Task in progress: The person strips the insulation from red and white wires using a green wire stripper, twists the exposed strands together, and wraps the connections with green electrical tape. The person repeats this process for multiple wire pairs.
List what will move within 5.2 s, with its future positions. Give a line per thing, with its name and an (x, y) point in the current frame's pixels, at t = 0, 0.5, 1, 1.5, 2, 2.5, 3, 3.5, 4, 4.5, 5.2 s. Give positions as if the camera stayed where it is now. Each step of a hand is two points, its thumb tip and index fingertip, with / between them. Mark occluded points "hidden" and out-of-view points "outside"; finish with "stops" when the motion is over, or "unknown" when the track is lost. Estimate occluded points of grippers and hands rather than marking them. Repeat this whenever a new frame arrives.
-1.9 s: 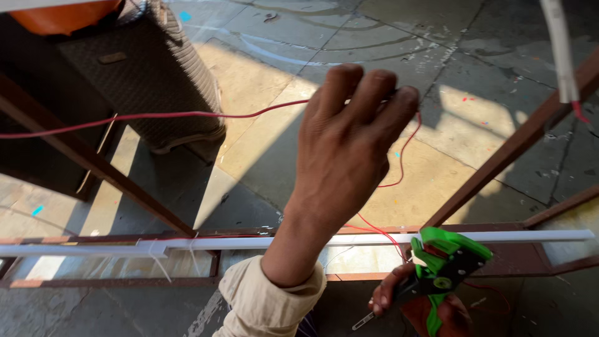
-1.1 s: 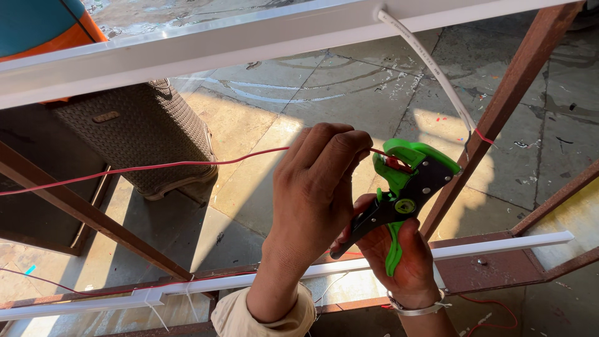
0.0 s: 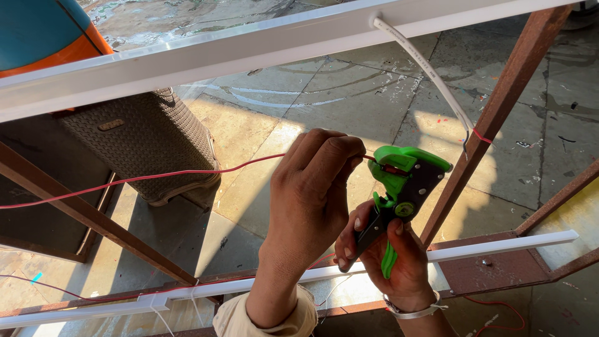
green and black wire stripper: (403, 202) (404, 205) (593, 189) (501, 149) (467, 123) (459, 129) (476, 222) (462, 225) (453, 218) (452, 215) (453, 212)
long red wire: (225, 170) (224, 175) (218, 181) (227, 177) (224, 173) (231, 169) (234, 169) (234, 168) (233, 171) (236, 168) (236, 167)
white two-core cable: (435, 79) (435, 79) (435, 79) (391, 81) (403, 86) (394, 81) stops
left hand: (354, 158)/(358, 151) (352, 160)/(356, 154) (352, 146)/(360, 123) (381, 170)/(401, 131) (359, 179)/(401, 153) (399, 169)/(420, 147) (403, 163)/(418, 147) (383, 168)/(415, 148) (393, 172)/(414, 154) (404, 170)/(411, 155) (382, 170)/(406, 150)
right hand: (402, 221)/(362, 225) (389, 230)/(361, 213) (486, 172)/(531, 162) (402, 173)/(424, 150) (427, 166)/(422, 137) (422, 173)/(417, 147) (434, 262)/(418, 213) (425, 270)/(407, 227) (410, 257)/(401, 233) (408, 252)/(400, 231) (407, 240)/(406, 236)

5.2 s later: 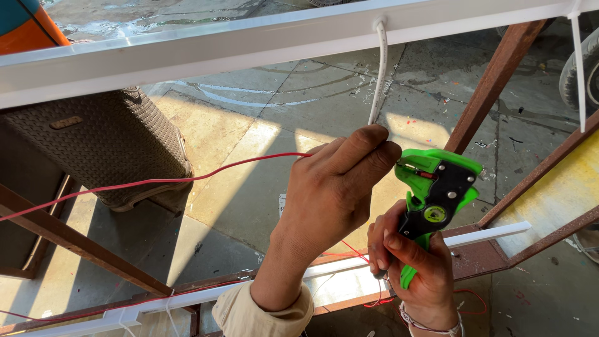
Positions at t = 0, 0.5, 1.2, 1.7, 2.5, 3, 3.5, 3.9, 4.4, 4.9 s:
green and black wire stripper: (433, 209) (513, 199) (474, 192) (438, 227) (435, 216) (431, 228) (413, 218) (411, 221) (409, 218) (417, 215)
long red wire: (220, 169) (218, 174) (208, 171) (216, 171) (239, 178) (238, 176) (223, 177) stops
white two-core cable: (380, 81) (381, 79) (374, 75) (400, 84) (415, 91) (413, 91) (382, 109) (384, 108) stops
left hand: (368, 170)/(392, 150) (367, 170)/(393, 152) (355, 153)/(380, 136) (389, 159)/(381, 119) (429, 158)/(420, 143) (425, 173)/(421, 170) (385, 171)/(385, 171) (387, 167)/(385, 167) (390, 170)/(389, 166) (392, 169)/(390, 167)
right hand: (392, 237)/(390, 233) (427, 199)/(442, 179) (402, 220)/(413, 195) (401, 255)/(387, 224) (396, 243)/(391, 210) (393, 256)/(385, 226) (381, 247)/(363, 218) (379, 252)/(361, 225) (371, 244)/(363, 232) (372, 243)/(370, 234)

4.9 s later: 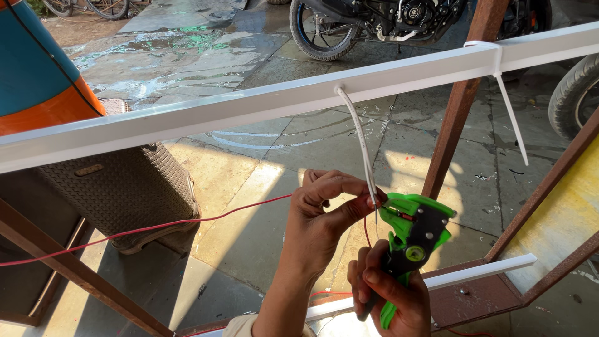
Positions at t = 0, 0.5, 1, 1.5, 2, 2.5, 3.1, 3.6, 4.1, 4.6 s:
green and black wire stripper: (413, 248) (442, 261) (467, 214) outside hidden hidden outside hidden hidden hidden
long red wire: (225, 215) (224, 213) (221, 213) (216, 212) (217, 217) (238, 211) (201, 230) (217, 227) (222, 224) (223, 214)
white two-core cable: (363, 145) (363, 139) (361, 142) (378, 126) (378, 126) (384, 125) (357, 129) (366, 132) stops
left hand: (379, 203)/(378, 201) (374, 201)/(370, 200) (372, 205)/(366, 199) (332, 202)/(353, 180) (345, 194)/(354, 165) (422, 186)/(393, 154) (343, 184)/(340, 183) (368, 188)/(361, 191) (367, 187)/(360, 191) (360, 198)/(362, 185)
right hand: (370, 277)/(368, 269) (391, 274)/(388, 248) (388, 214)/(409, 195) outside outside (379, 226)/(379, 203) (368, 222)/(362, 213) (382, 205)/(380, 202) (370, 208)/(379, 202) (382, 196)/(368, 197)

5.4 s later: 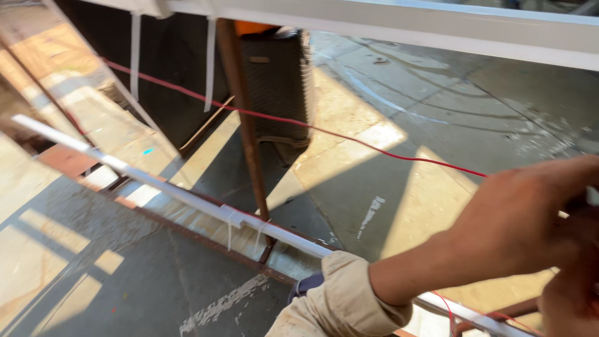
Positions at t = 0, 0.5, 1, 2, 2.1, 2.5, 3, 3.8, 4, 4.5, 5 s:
long red wire: (374, 149) (371, 128) (376, 133) (348, 159) (349, 159) (351, 156) (346, 158) (359, 152) (357, 151) (354, 149) (344, 142)
right hand: (538, 213)/(559, 211) (433, 162)/(443, 153) (475, 182)/(490, 173) (558, 239)/(573, 238) (551, 235)/(566, 239) (556, 238)/(578, 233) (555, 235)/(592, 235) (569, 246)/(577, 238) (573, 246)/(571, 230) (555, 247)/(560, 235) (530, 234)/(552, 234)

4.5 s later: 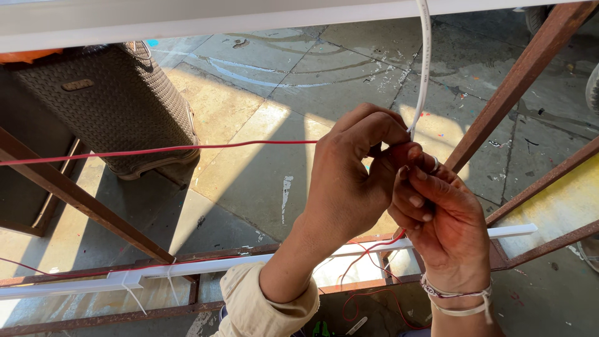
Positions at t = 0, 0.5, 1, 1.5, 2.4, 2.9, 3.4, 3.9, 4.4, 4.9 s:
long red wire: (239, 144) (230, 141) (223, 142) (225, 143) (284, 223) stops
white two-core cable: (425, 70) (408, 68) (399, 67) (411, 64) hidden hidden hidden hidden hidden hidden
left hand: (403, 147)/(401, 142) (388, 148)/(381, 146) (382, 144)/(377, 144) (392, 142)/(387, 140) (260, 248)/(259, 247) outside outside/(232, 335) outside outside outside
right hand: (408, 174)/(408, 162) (390, 170)/(402, 165) (385, 174)/(384, 158) (403, 162)/(395, 150) outside/(331, 334) (319, 333)/(313, 319) (313, 298)/(310, 295) (452, 315)/(462, 311) outside outside

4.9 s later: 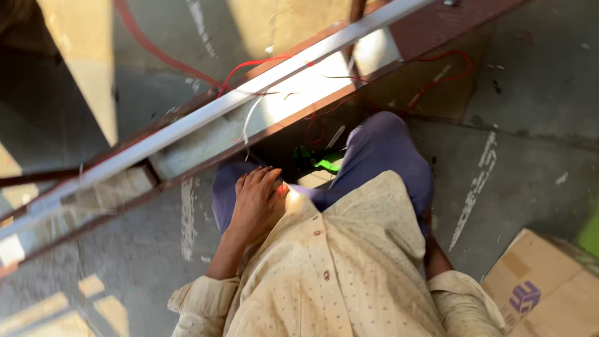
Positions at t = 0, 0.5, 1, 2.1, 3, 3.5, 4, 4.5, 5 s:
green electrical tape roll: (183, 218) (183, 218) (183, 218) (183, 218) (183, 218) (183, 218) (183, 218) (243, 175) (264, 182)
left hand: (283, 188)/(276, 170) (284, 213)/(281, 218) (255, 193)/(255, 189) (297, 286)/(307, 264) (250, 164)/(174, 172) (253, 167)/(183, 175) (256, 170)/(186, 177) (234, 165)/(181, 167) (212, 171)/(221, 174)
right hand: (407, 190)/(412, 183) (348, 203)/(352, 197) (367, 174)/(373, 163) (424, 137)/(422, 134) (279, 128)/(293, 117) (169, 164)/(166, 149) (250, 208)/(241, 199) (285, 160)/(285, 149) (297, 160)/(297, 160)

